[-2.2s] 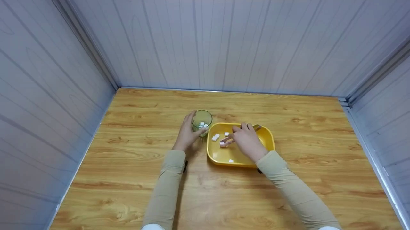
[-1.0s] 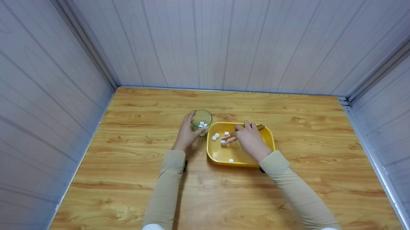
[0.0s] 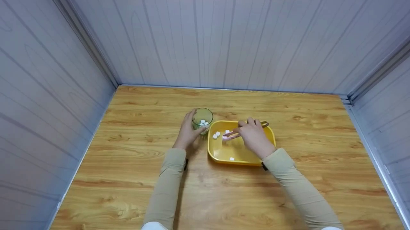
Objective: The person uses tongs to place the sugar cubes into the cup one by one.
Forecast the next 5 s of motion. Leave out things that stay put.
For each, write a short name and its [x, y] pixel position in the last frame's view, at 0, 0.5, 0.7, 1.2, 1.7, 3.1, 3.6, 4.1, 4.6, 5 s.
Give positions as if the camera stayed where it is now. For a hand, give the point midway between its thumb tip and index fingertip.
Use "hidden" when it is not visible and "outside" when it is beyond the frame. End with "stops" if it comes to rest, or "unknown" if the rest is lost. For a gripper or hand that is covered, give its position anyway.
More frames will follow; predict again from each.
pink-tipped metal tongs: [242, 130] [243, 129] [243, 128] [243, 127] [242, 125] [236, 116] [233, 114] [229, 114] stops
white sugar cube: [225, 137] [225, 136] [225, 135] [225, 134] [224, 132] [216, 122] [212, 120] [209, 118] [208, 119] hidden
right hand: [237, 133] [238, 132] [238, 131] [236, 129] [237, 127] [230, 117] [226, 116] stops

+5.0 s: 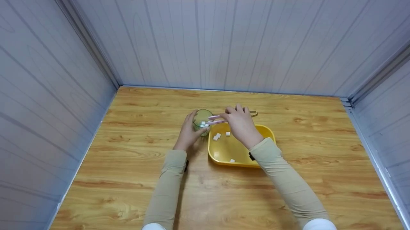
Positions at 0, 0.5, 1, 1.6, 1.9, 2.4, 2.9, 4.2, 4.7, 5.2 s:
pink-tipped metal tongs: [229, 117] [230, 117] [234, 119] [242, 124] [244, 127] [245, 128] [246, 129] [245, 131] stops
right hand: [223, 118] [223, 119] [229, 118] [235, 123] [238, 126] [238, 127] [239, 128] [237, 130] stops

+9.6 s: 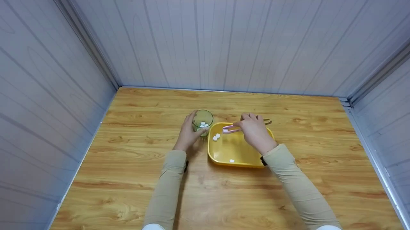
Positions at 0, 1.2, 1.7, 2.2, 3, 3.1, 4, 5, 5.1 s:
pink-tipped metal tongs: [243, 127] [236, 117] [230, 116] [227, 117] [226, 119] [226, 119] [236, 121] [245, 126] [244, 126]
white sugar cube: [225, 131] [216, 121] [211, 121] [208, 121] hidden hidden hidden hidden hidden
right hand: [237, 127] [227, 118] [221, 117] [220, 117] [218, 119] [219, 119] [232, 119] [237, 127] [236, 128]

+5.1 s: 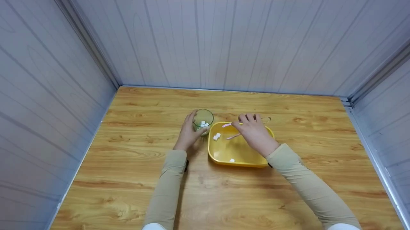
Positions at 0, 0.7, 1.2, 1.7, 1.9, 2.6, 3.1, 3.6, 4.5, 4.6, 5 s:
pink-tipped metal tongs: [244, 126] [239, 125] [235, 126] [233, 128] [232, 128] [232, 128] [232, 128] [232, 129] [237, 129] stops
right hand: [236, 127] [231, 127] [226, 128] [225, 129] [225, 130] [224, 131] [225, 131] [225, 132] [229, 132] stops

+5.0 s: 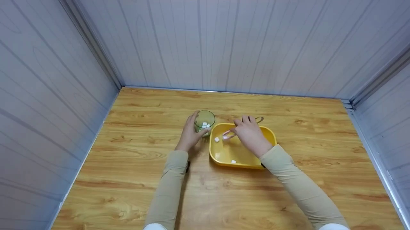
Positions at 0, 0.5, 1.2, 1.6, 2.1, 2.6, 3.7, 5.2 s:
pink-tipped metal tongs: [241, 128] [241, 125] [237, 115] [229, 113] [228, 115] [228, 116] [232, 116] [235, 130]
white sugar cube: [225, 137] [225, 134] [219, 124] [211, 120] [210, 122] hidden hidden hidden
right hand: [232, 131] [234, 128] [228, 117] [220, 116] [218, 117] [218, 118] [224, 117] [228, 131]

